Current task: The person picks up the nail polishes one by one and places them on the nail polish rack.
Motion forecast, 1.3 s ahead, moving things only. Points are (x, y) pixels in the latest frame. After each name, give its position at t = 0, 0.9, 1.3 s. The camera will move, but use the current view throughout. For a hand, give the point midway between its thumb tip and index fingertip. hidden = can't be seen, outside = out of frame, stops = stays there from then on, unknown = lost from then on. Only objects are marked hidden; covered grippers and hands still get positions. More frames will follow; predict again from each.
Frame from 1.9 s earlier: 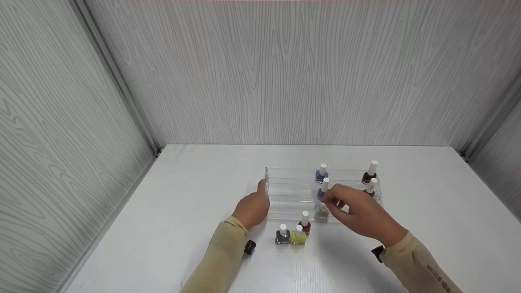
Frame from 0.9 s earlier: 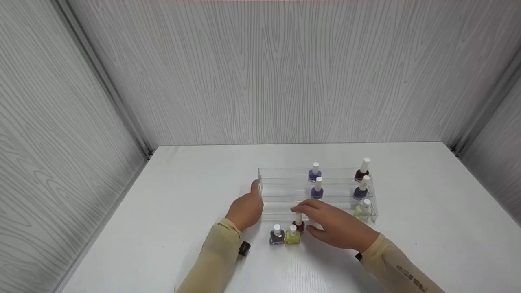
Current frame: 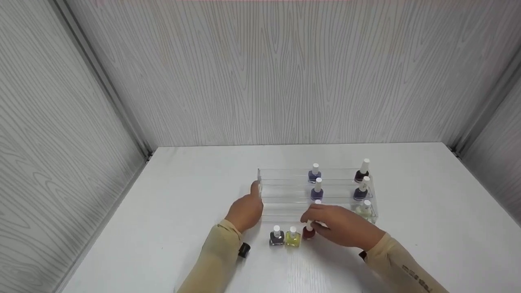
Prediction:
right hand: (304, 219) (309, 229) (312, 231)

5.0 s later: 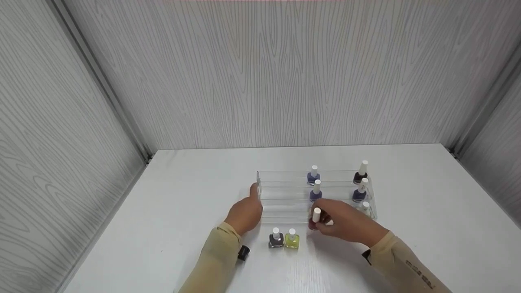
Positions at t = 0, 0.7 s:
right hand: (311, 219) (306, 205)

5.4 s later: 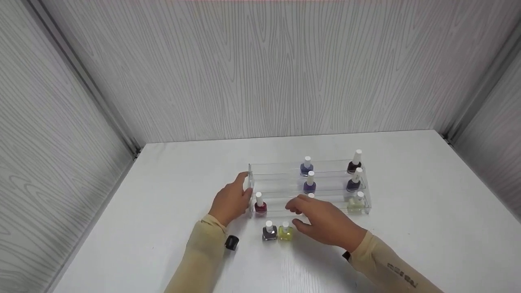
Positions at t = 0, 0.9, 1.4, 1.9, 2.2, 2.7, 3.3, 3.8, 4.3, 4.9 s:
yellow nail polish bottle: (286, 231) (286, 231) (284, 231) (290, 232) (295, 229) stops
right hand: (287, 213) (279, 218) (278, 224) (286, 227) (292, 222) stops

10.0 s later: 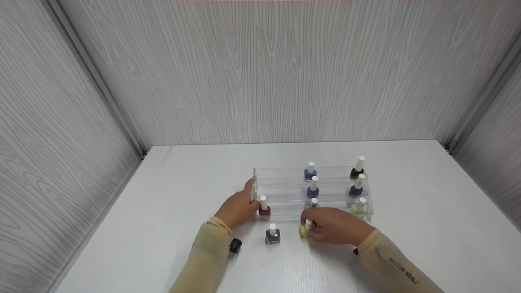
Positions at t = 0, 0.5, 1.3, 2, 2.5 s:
yellow nail polish bottle: (306, 229) (306, 229) (301, 227) (298, 217) (298, 210)
right hand: (304, 226) (304, 225) (300, 220) (293, 207) (295, 202)

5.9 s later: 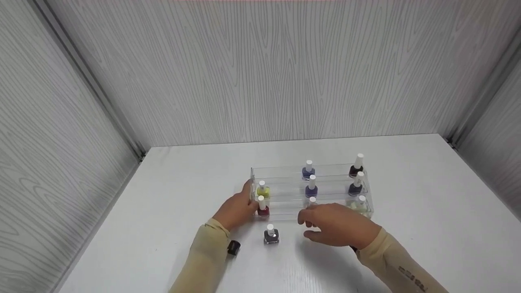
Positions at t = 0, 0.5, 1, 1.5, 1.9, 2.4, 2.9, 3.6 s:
dark gray nail polish bottle: (271, 234) (271, 234) (271, 234) (273, 236) (282, 239) (299, 234) (300, 232) (307, 230)
right hand: (302, 226) (291, 221) (268, 227) (271, 231) (278, 232) (296, 228) (296, 225) (308, 225)

